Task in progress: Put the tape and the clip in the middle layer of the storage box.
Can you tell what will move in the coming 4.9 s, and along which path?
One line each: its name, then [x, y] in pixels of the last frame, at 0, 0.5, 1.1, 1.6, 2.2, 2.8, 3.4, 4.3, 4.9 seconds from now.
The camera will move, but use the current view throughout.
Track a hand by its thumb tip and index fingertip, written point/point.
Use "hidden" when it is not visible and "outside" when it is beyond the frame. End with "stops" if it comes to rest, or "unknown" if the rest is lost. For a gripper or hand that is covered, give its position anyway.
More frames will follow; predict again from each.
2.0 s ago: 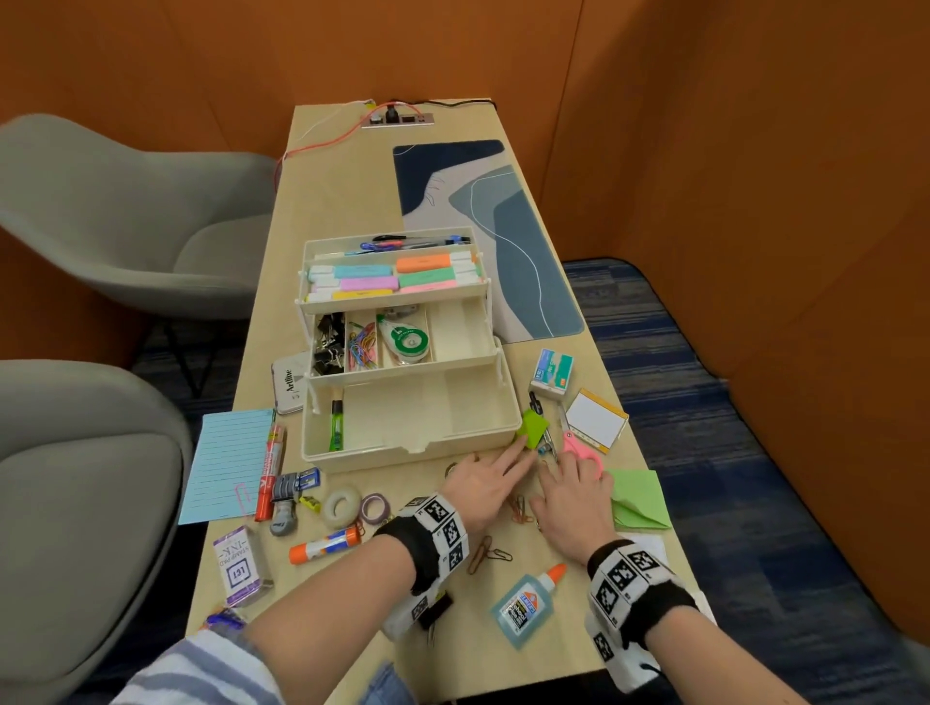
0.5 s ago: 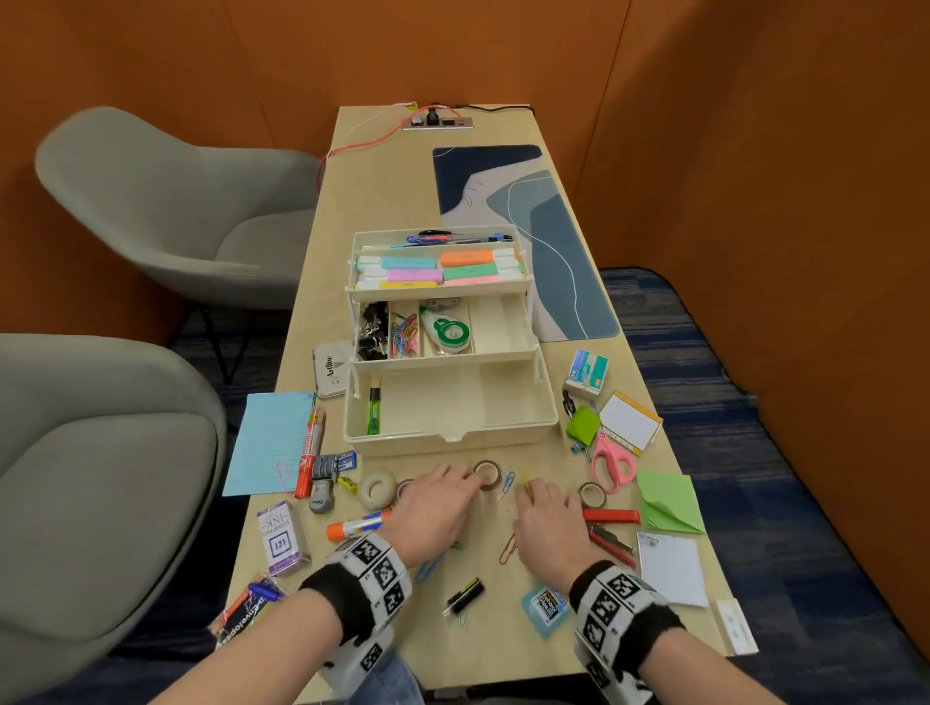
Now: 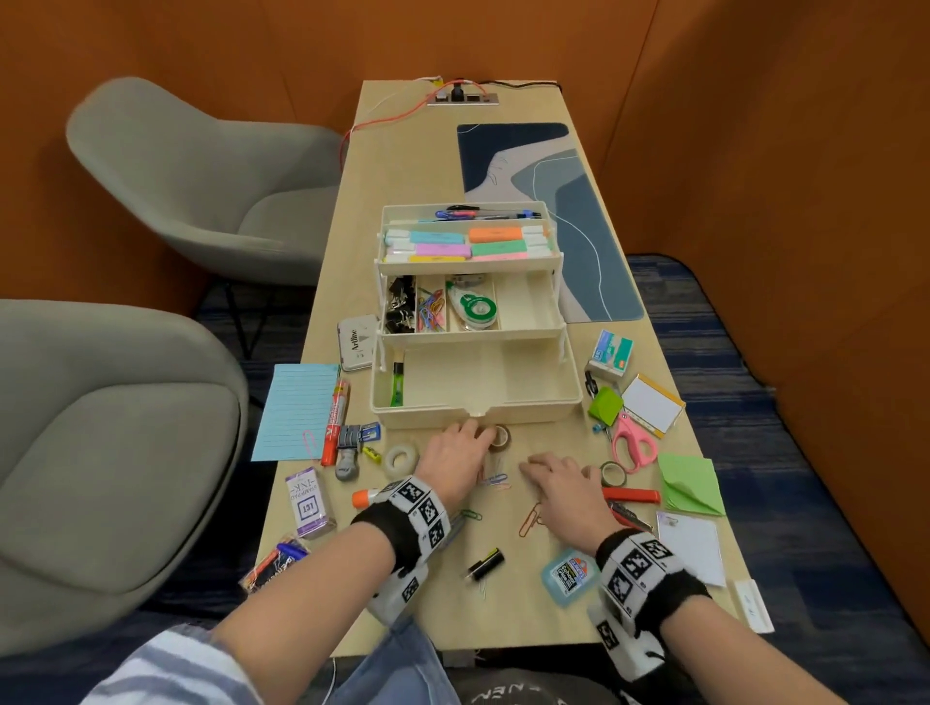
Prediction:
black pencil lead case: [485, 565] [485, 565] [494, 548] [575, 454] stops
orange glue stick: [365, 499] [365, 499] [365, 499] [365, 499] [396, 493] [360, 494] [367, 499] stops
bunch of colored paper clips: hidden [490, 480] [485, 492] [484, 492] [457, 500] [457, 500] [479, 490] [477, 476] [431, 319]
bunch of yellow and orange paper clips: hidden [538, 475] [527, 469] [527, 469] [527, 469] [522, 456] [506, 484] [507, 471] [517, 413]
left hand: [467, 456]/[489, 426] [424, 534]/[424, 532] [455, 502]/[449, 503] [492, 541]/[487, 526] [380, 493]/[390, 472] [414, 497]/[417, 483] [487, 523]/[487, 461] [475, 480]/[484, 478] [443, 309]/[443, 295]
right hand: [547, 489]/[518, 457] [541, 515]/[540, 513] [499, 549]/[493, 532] [575, 461]/[584, 444] [437, 506]/[418, 470] [506, 507]/[495, 484] [486, 512]/[507, 443] [514, 473]/[510, 469] [521, 423]/[518, 412]

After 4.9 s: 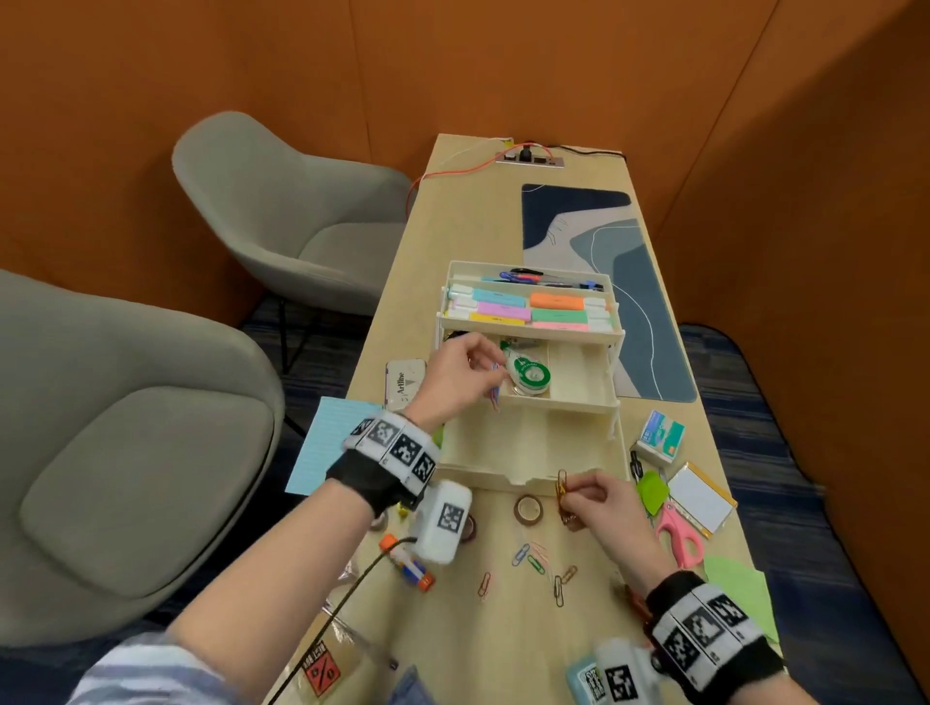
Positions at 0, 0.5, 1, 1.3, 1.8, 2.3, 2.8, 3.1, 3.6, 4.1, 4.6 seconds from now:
bunch of colored paper clips: [494, 390] [481, 364] [487, 366] hidden hidden hidden hidden hidden hidden hidden hidden
bunch of yellow and orange paper clips: [562, 491] [497, 361] [489, 356] hidden hidden hidden hidden hidden hidden hidden hidden
left hand: [501, 373]/[503, 361] [467, 344]/[482, 342] [472, 370]/[484, 370] [490, 566]/[491, 561] [493, 542]/[495, 541] [481, 572]/[489, 560] [497, 569]/[513, 562] [493, 567]/[509, 563] [505, 551]/[509, 546] [478, 373]/[485, 373] [437, 413]/[447, 408]
right hand: [564, 502]/[563, 491] [501, 357]/[502, 351] [520, 415]/[499, 407] [591, 569]/[580, 563] [514, 589]/[513, 528] [537, 630]/[525, 601] [579, 578]/[563, 577] [560, 582]/[548, 557] [557, 611]/[543, 587] [552, 567]/[536, 571] [504, 368]/[496, 361]

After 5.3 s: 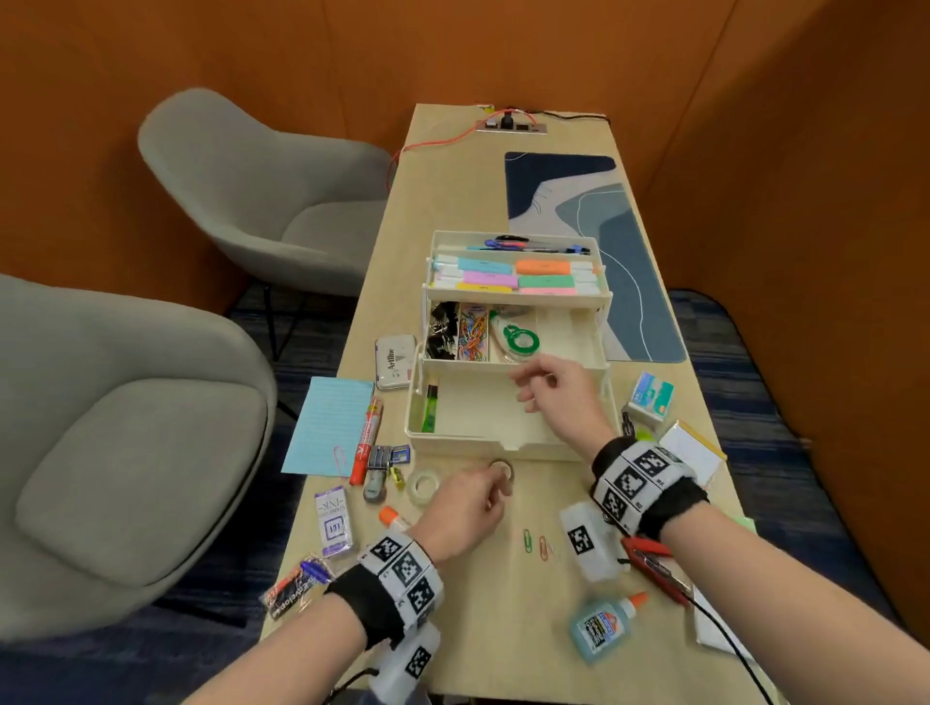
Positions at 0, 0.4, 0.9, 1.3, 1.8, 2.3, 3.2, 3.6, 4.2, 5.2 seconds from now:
green paper clip: [527, 541] [527, 544] [527, 547] [518, 543] [505, 538] [509, 540] hidden hidden hidden hidden
left hand: [498, 500]/[508, 495] [533, 574]/[557, 551] [494, 557]/[506, 556] [490, 557]/[506, 551] [503, 511]/[512, 505] [479, 537]/[490, 533] [482, 548]/[495, 549] [490, 542]/[492, 552] [488, 502]/[505, 493] [470, 340]/[471, 335]
right hand: [539, 384]/[513, 381] [562, 558]/[556, 517] [583, 554]/[560, 538] [601, 523]/[583, 524] [587, 572]/[572, 572] [576, 544]/[561, 539] [574, 539]/[569, 534] [581, 539]/[570, 531] [588, 527]/[591, 533] [546, 494]/[553, 495]

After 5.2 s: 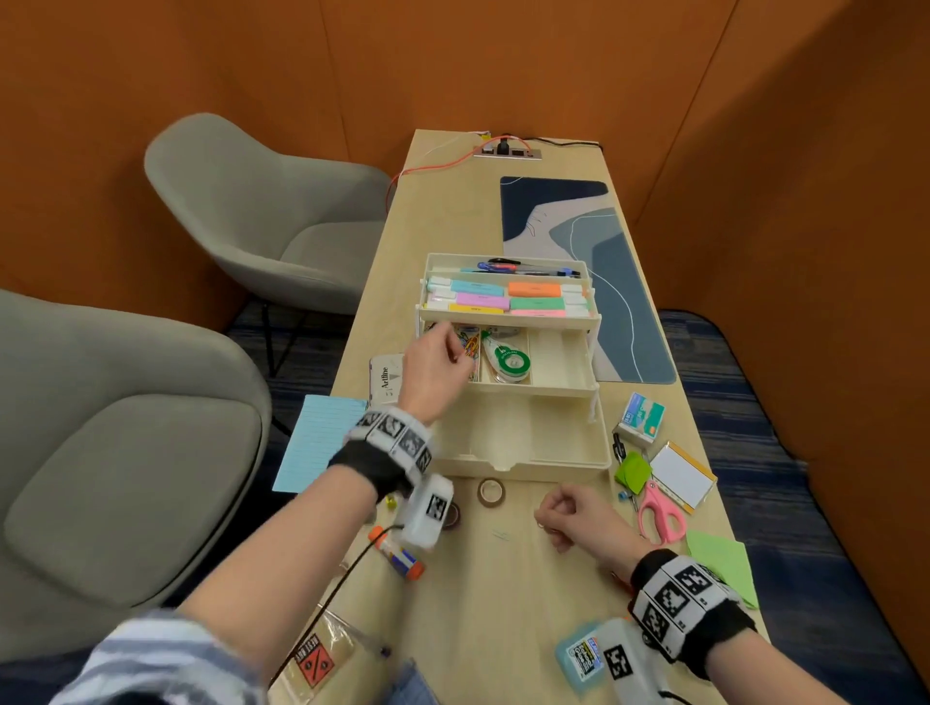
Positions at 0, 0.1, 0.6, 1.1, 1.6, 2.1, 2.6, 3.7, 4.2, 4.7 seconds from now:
white tape roll: [417, 511] [417, 511] [419, 512] [422, 513] [425, 513] [415, 511] [425, 512] [427, 512] [568, 411] [556, 375]
purple tape roll: [452, 515] [452, 515] [452, 515] [452, 515] [452, 515] [452, 515] [452, 515] [500, 563] [566, 531] [590, 359]
left hand: [461, 360]/[462, 355] [456, 347]/[463, 343] [452, 353]/[462, 350] [464, 390]/[470, 389] [424, 495]/[429, 495] [402, 495]/[411, 495] [425, 504]/[432, 505] [408, 523]/[418, 507] [550, 423]/[557, 415] [532, 382]/[545, 367]
right hand: [535, 514]/[542, 515] [525, 489]/[531, 489] [473, 335]/[474, 338] [513, 425]/[502, 425] [533, 592]/[518, 571] [479, 368]/[482, 379] [480, 451]/[476, 461] [530, 565]/[507, 553] [583, 546]/[574, 543] [606, 369]/[594, 368]

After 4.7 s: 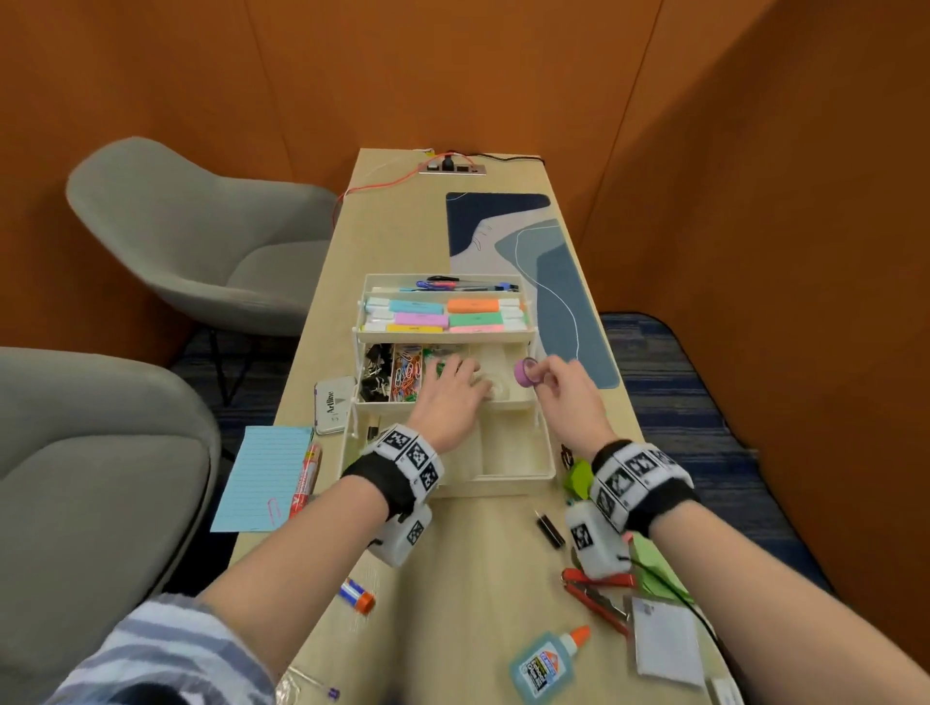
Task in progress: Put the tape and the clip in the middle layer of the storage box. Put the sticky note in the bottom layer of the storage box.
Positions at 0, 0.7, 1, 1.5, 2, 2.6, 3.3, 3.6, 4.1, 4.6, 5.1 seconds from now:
purple tape roll: [525, 372] [482, 352] stops
green tape roll: [585, 555] [585, 555] [585, 555] [562, 547] [510, 368] stops
black pencil lead case: [549, 529] [549, 529] [549, 529] [549, 529] [549, 529] [549, 529] [430, 613] [397, 659] [397, 659] [397, 659] [355, 691]
left hand: [473, 398]/[486, 382] [449, 465]/[464, 446] [505, 550]/[519, 544] [480, 535]/[489, 532] [494, 414]/[497, 397] [499, 386]/[500, 372] [425, 582]/[450, 541] [472, 419]/[476, 385] [465, 388]/[466, 369] [365, 442]/[374, 427] [228, 528]/[242, 517]
right hand: [542, 381]/[530, 381] [539, 387]/[517, 367] [637, 494]/[611, 490] [560, 551]/[565, 551] [527, 373]/[525, 373] [520, 368]/[519, 368] [533, 415]/[518, 397] [533, 500]/[513, 488] [531, 515]/[515, 503] [575, 515]/[558, 509] outside/[380, 699]

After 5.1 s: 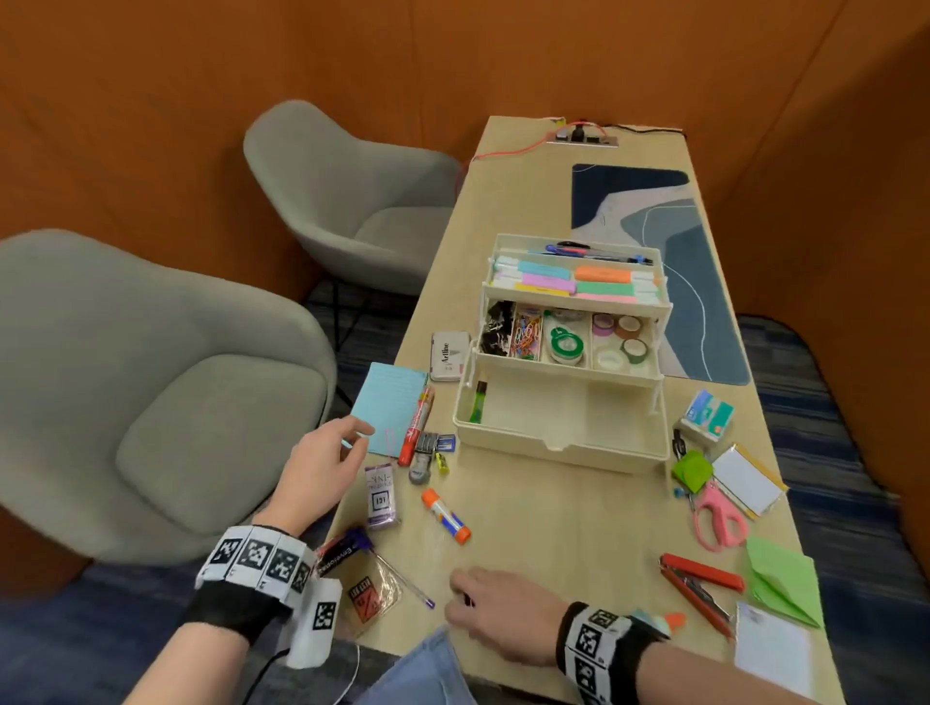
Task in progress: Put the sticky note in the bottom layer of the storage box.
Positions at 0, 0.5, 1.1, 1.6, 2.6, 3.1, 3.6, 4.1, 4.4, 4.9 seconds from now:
blue lined sticky note pad: [387, 407] [388, 408] [384, 339] [562, 420] [576, 414] [593, 418] stops
white Artline stamp pad: [449, 356] [449, 356] [449, 356] [449, 356] [449, 356] [449, 356] [450, 349] [447, 357] [438, 352] [554, 424]
white and yellow sticky note pad: [747, 480] [747, 480] [747, 480] [747, 480] [747, 480] [743, 476] [739, 472] [738, 472] [739, 473] [774, 466]
black pencil lead case: [468, 599] hidden hidden [578, 490] stops
left hand: [364, 440]/[375, 434] [372, 429]/[345, 408] [366, 351]/[359, 340] [525, 398]/[526, 400] [556, 410]/[550, 401] [565, 407]/[564, 401] [459, 355]/[427, 345] [458, 374]/[428, 350] [445, 354]/[427, 340] [542, 412]/[552, 405]
right hand: [489, 640]/[471, 621] [585, 586]/[561, 562] [561, 514]/[543, 503] [604, 495]/[592, 484] [594, 420]/[596, 435] [685, 423]/[691, 403] [769, 478]/[772, 445] [742, 488]/[768, 463] [738, 491]/[772, 469] [807, 480]/[811, 453]

